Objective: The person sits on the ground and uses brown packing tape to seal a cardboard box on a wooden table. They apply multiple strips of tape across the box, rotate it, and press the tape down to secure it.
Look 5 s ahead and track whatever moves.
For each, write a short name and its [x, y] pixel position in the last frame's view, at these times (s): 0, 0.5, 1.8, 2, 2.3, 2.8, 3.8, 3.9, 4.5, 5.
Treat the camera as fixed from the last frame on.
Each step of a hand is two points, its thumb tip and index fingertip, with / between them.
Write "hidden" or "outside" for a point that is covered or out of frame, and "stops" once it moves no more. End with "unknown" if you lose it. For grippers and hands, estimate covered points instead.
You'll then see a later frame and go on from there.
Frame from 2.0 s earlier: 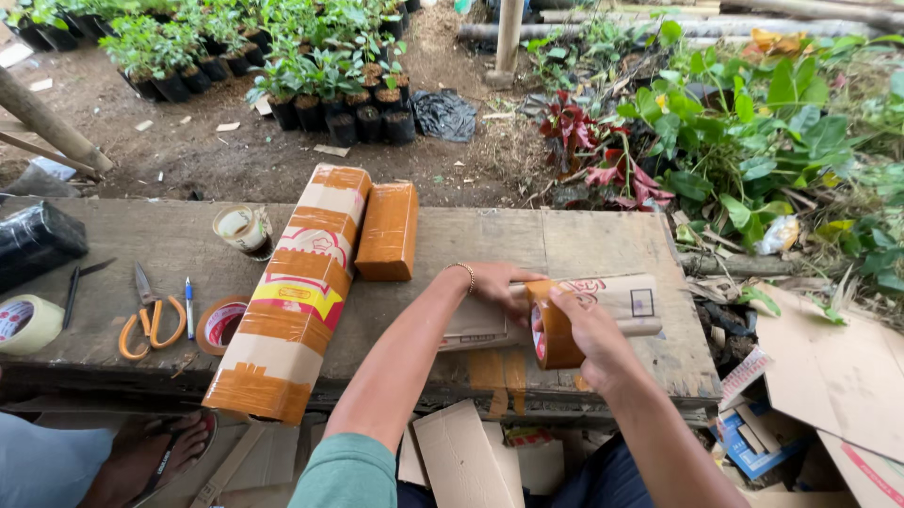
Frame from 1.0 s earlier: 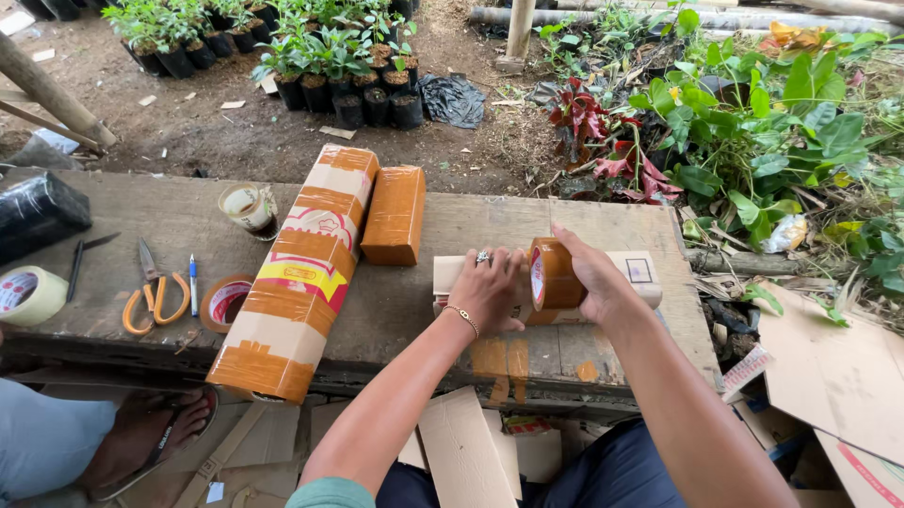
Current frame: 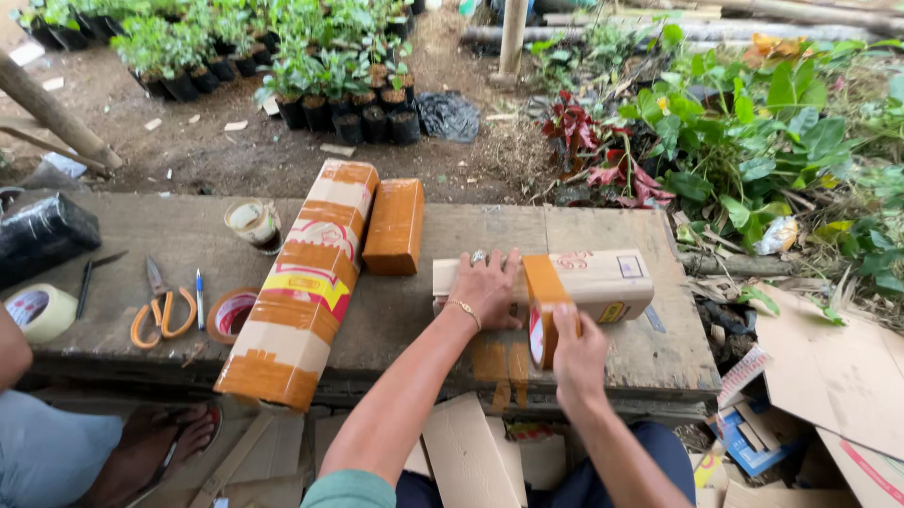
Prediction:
long printed cardboard box with green sticker: [542, 286] [543, 290] [557, 328] [554, 322] [551, 315] [553, 326] [551, 314] [549, 305] [561, 327] [562, 328]
brown packing tape roll: [551, 334] [547, 368] [567, 348] [565, 328] [561, 324] [558, 409] [561, 332] [558, 317] [566, 331] [563, 410]
left hand: [516, 328]/[512, 250] [516, 329]/[513, 250] [526, 336]/[522, 315] [532, 323]/[528, 254] [523, 363]/[516, 274] [523, 365]/[519, 285] [523, 344]/[511, 283] [524, 364]/[528, 259] [532, 361]/[537, 280] [537, 367]/[531, 287]
right hand: [562, 310]/[548, 317] [557, 343]/[543, 349] [571, 310]/[554, 324] [571, 288]/[560, 303] [583, 288]/[561, 305] [571, 381]/[557, 387] [567, 288]/[557, 297] [562, 273]/[555, 292] [578, 306]/[565, 302] [575, 385]/[563, 387]

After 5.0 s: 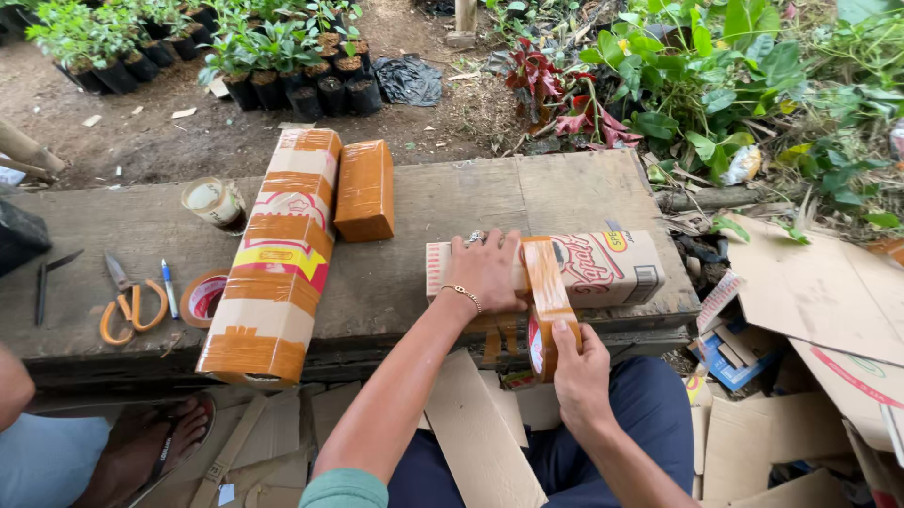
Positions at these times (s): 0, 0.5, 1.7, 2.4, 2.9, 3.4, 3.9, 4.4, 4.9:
long printed cardboard box with green sticker: [544, 270] [543, 265] [537, 248] [540, 260] [537, 277] [539, 258] [539, 260] [540, 261] [536, 287]
brown packing tape roll: [552, 346] [540, 353] [546, 284] [547, 341] [550, 295] [547, 265] [546, 279] [543, 345] [547, 333]
left hand: [524, 310]/[511, 233] [520, 304]/[513, 230] [513, 288]/[507, 211] [517, 298]/[510, 222] [513, 278]/[490, 254] [518, 309]/[506, 224] [520, 301]/[506, 224] [523, 303]/[505, 224] [507, 313]/[499, 284]
right hand: [562, 321]/[551, 325] [551, 331]/[541, 341] [556, 249]/[536, 268] [559, 308]/[537, 325] [557, 249]/[535, 281] [552, 207]/[534, 246] [567, 249]/[544, 261] [551, 317]/[536, 331] [560, 293]/[541, 311]

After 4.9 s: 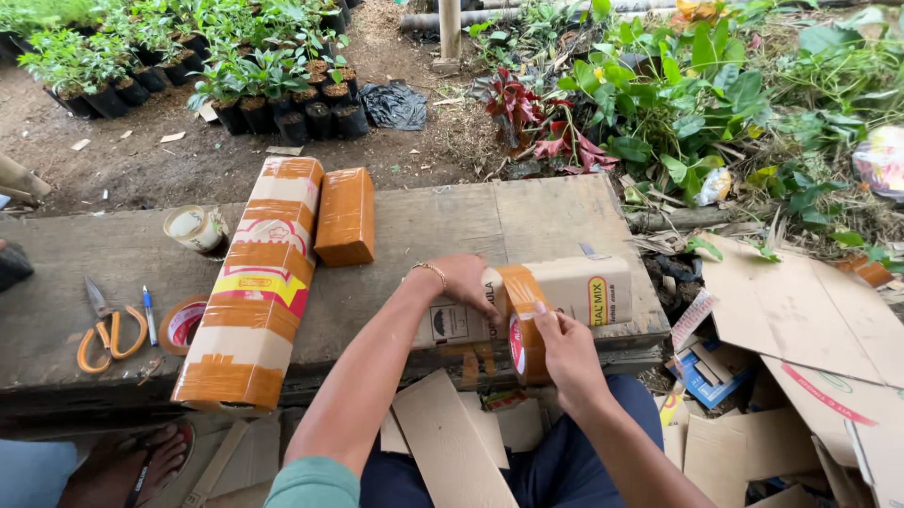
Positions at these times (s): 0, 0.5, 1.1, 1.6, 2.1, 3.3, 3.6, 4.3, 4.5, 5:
long printed cardboard box with green sticker: [521, 301] [521, 271] [521, 273] [518, 279] [525, 287] [523, 275] [521, 288] [518, 271] stops
brown packing tape roll: [530, 347] [532, 280] [531, 344] [529, 356] [533, 299] [535, 355] [533, 320] [531, 326] [528, 354] [524, 368]
left hand: [492, 326]/[486, 297] [502, 335]/[487, 237] [496, 315]/[486, 237] [495, 318]/[480, 250] [494, 293]/[477, 246] [499, 314]/[482, 248] [501, 296]/[484, 285] [503, 313]/[490, 236] [504, 317]/[488, 240] [496, 320]/[493, 225]
right hand: [542, 308]/[524, 324] [544, 233]/[520, 260] [548, 314]/[527, 326] [543, 328]/[523, 341] [543, 266]/[525, 278] [548, 328]/[535, 335] [541, 284]/[526, 289] [546, 301]/[531, 307] [539, 329]/[526, 336] [529, 339]/[519, 353]

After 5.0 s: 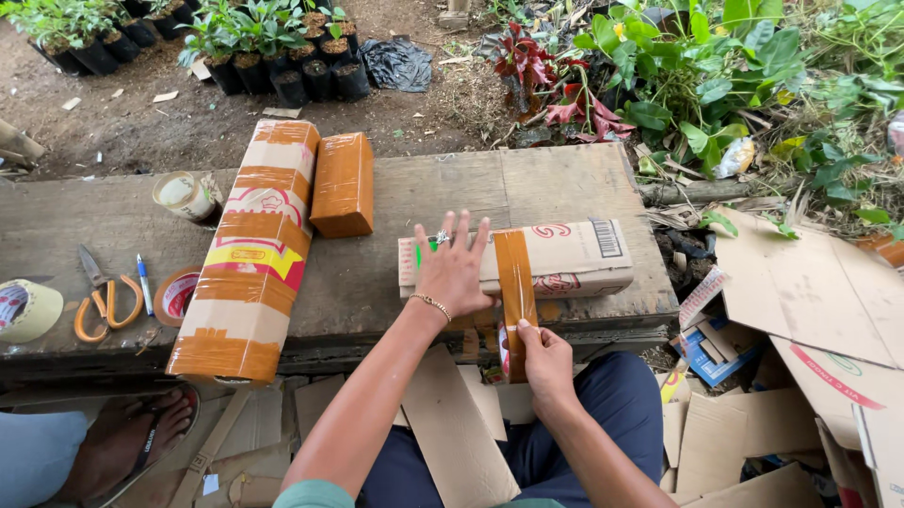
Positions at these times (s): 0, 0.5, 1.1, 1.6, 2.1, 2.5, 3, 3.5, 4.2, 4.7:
brown packing tape roll: [517, 353] [523, 358] [525, 355] [527, 352] [533, 349] [536, 353] [531, 357] [530, 359] [526, 360] [516, 359]
small gray metal blade: hidden hidden hidden hidden hidden [594, 233] [542, 280] [565, 257] [593, 228] [596, 234]
left hand: [489, 305]/[487, 208] [532, 323]/[505, 314] [530, 322]/[532, 322] [529, 314]/[527, 313] [526, 308]/[533, 312] [529, 315]/[537, 316] [528, 315]/[535, 320] [527, 312]/[536, 316] [524, 313]/[533, 318] [524, 317]/[532, 325]
right hand: [523, 324]/[512, 337] [575, 315]/[557, 326] [624, 255]/[627, 252] [630, 271]/[637, 256] [644, 274]/[642, 266] [611, 257]/[611, 248] [578, 289]/[556, 277] [561, 304]/[540, 290] [583, 244]/[596, 234] [509, 290]/[511, 229]

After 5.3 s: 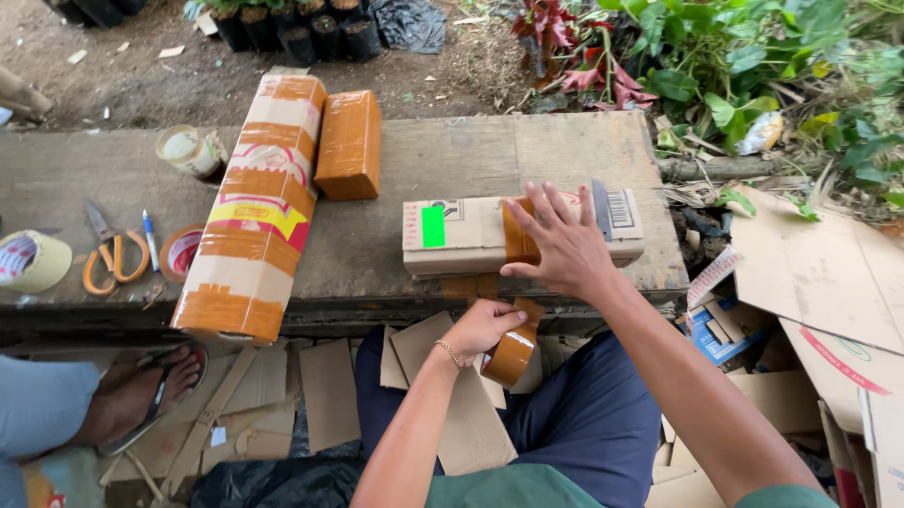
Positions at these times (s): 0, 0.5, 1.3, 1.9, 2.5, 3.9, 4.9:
long printed cardboard box with green sticker: [521, 233] [521, 233] [521, 233] [533, 231] [541, 225] stops
brown packing tape roll: [510, 354] [522, 343] [512, 350] [502, 344] [514, 322] [501, 266] [502, 261]
small gray metal blade: [602, 209] [613, 210] [652, 243] hidden hidden [651, 258] [651, 258]
left hand: [526, 315]/[531, 323] [526, 302]/[537, 311] [515, 307]/[527, 315] [502, 303]/[514, 307] [506, 297]/[517, 297] [491, 188]/[489, 188] [485, 181]/[474, 162]
right hand: [506, 269]/[513, 200] [620, 196]/[633, 184] [651, 229]/[669, 215] [591, 274]/[579, 189] [571, 261]/[568, 199] [489, 285]/[498, 275] [485, 240]/[515, 219]

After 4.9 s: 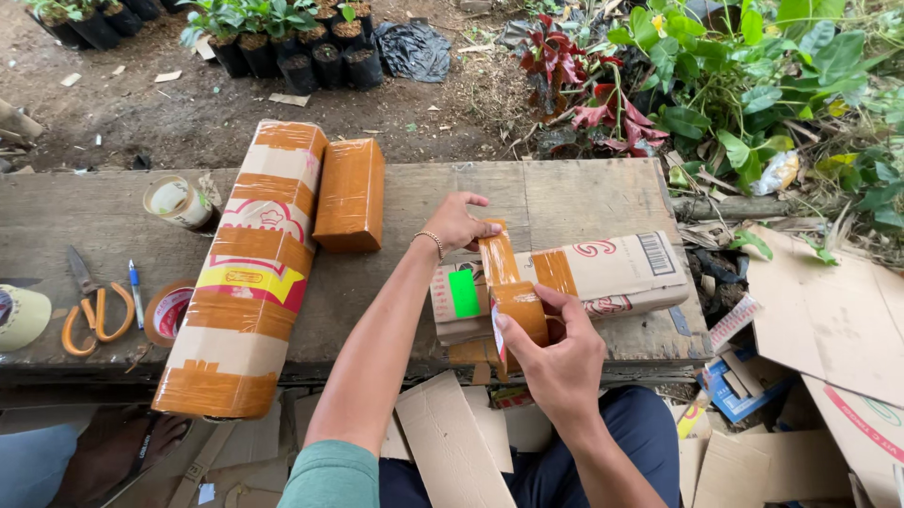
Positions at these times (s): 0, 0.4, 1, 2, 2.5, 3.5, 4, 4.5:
brown packing tape roll: [518, 323] [521, 324] [524, 319] [522, 317] [523, 315] [527, 374] [521, 403] [532, 393]
left hand: [498, 228]/[486, 205] [500, 226]/[486, 202] [504, 226]/[490, 204] [491, 252]/[487, 238] [538, 217]/[531, 226] [496, 334]/[476, 248] [498, 331]/[477, 247] [499, 336]/[480, 273]
right hand: [504, 318]/[537, 289] [516, 333]/[539, 296] [519, 317]/[545, 287] [517, 318]/[540, 287] [519, 316]/[542, 290] [542, 341]/[519, 350] [536, 379]/[514, 390] [547, 361]/[522, 374]

